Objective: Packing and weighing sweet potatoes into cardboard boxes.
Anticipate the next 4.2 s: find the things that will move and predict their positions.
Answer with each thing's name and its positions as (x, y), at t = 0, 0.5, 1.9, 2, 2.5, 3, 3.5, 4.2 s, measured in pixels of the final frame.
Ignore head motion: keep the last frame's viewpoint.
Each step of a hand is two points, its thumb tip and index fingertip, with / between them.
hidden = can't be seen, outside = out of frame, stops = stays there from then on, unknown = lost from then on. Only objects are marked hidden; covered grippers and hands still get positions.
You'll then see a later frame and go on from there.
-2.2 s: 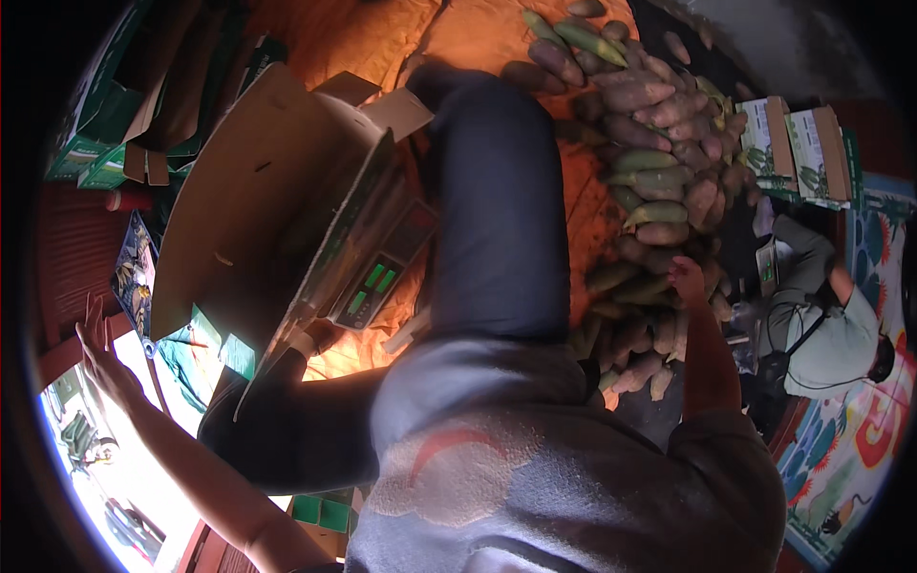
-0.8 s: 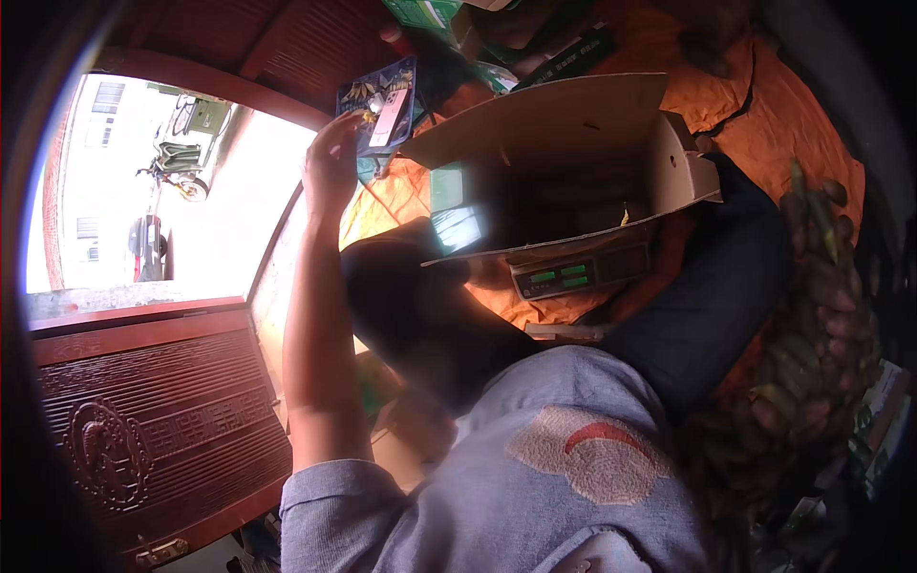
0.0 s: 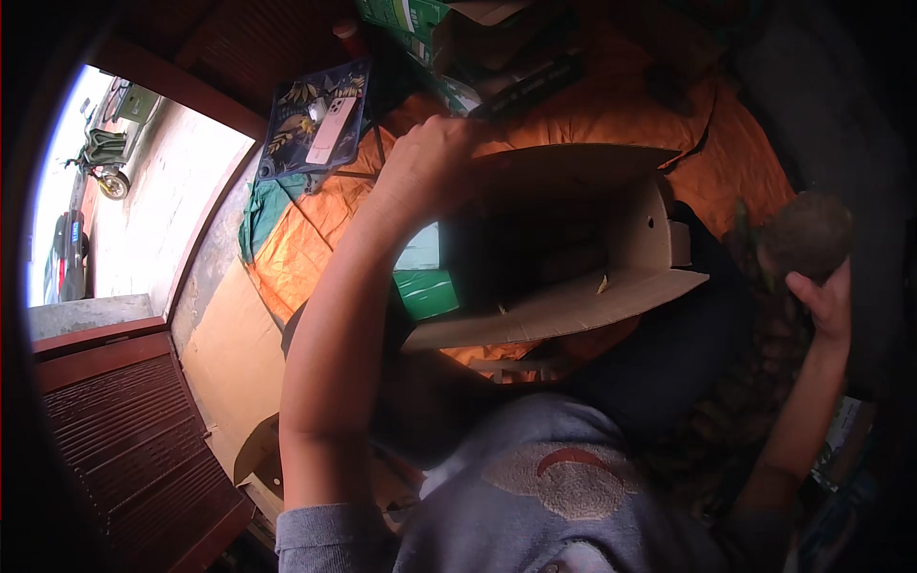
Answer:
brown sweet potato: (807, 236) (572, 223) hidden hidden (571, 215) stops
long green sweet potato with root tip: hidden hidden (689, 455) (689, 455) (689, 455) hidden hidden (828, 288)
left hand: (493, 158)/(492, 135) (491, 166)/(493, 159) (282, 156)/(285, 133) (283, 167)/(284, 146) (294, 242)/(290, 235) (294, 243)/(292, 234) (297, 226)/(298, 212) (472, 158)/(472, 130)
right hand: (794, 277)/(809, 206) (597, 242)/(575, 198) (643, 458)/(643, 458) (646, 458)/(646, 456) (645, 441)/(653, 425) (647, 428)/(649, 422) (658, 440)/(667, 423) (841, 318)/(851, 307)

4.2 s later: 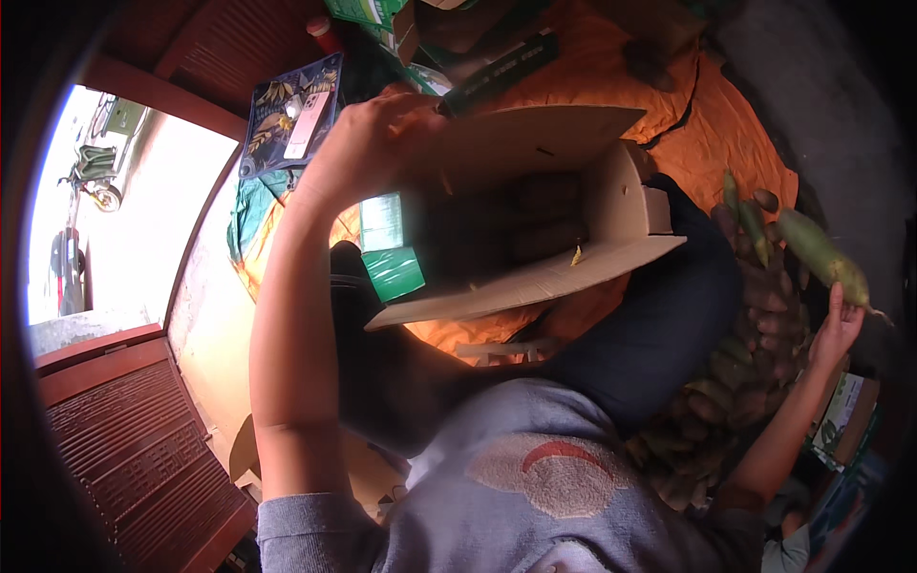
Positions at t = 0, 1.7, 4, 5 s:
long green sweet potato with root tip: (822, 255) hidden (542, 220) (542, 220)
left hand: (431, 127)/(432, 101) (286, 121)/(297, 120) (418, 146)/(426, 138) (315, 104)/(331, 99)
right hand: (838, 289)/(848, 278) (663, 428)/(661, 421) (631, 186)/(625, 110) (646, 425)/(646, 418)

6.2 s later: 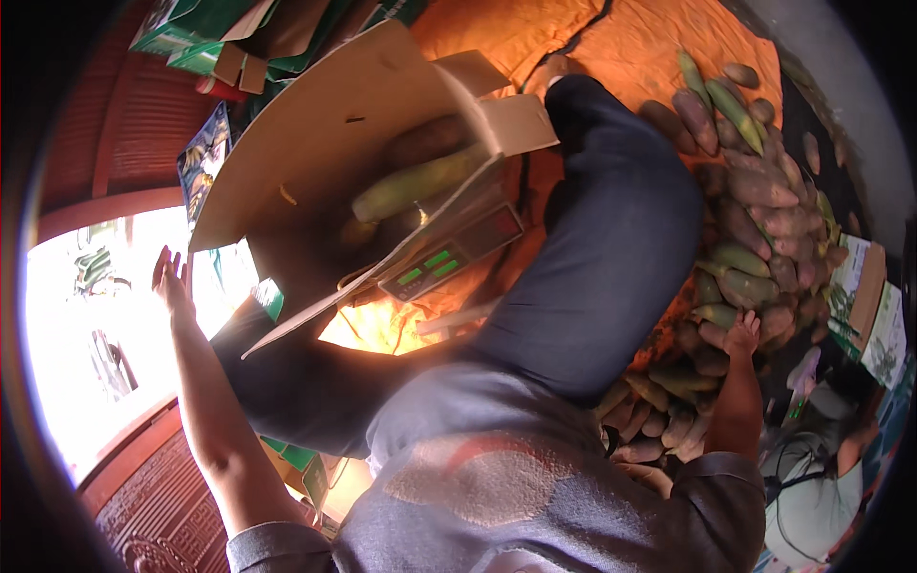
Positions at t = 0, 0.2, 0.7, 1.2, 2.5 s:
tapered green sweet potato: (718, 315) (766, 345) (792, 228) (342, 180) (396, 189)
left hand: (199, 233)/(202, 221) (208, 222)/(210, 211) (209, 174)/(219, 154) (248, 184)/(249, 176) (197, 186)/(213, 171)
right hand: (759, 351)/(775, 331) (767, 351)/(780, 339) (791, 274)/(819, 249) (353, 179)/(307, 146) (723, 290)/(715, 273)

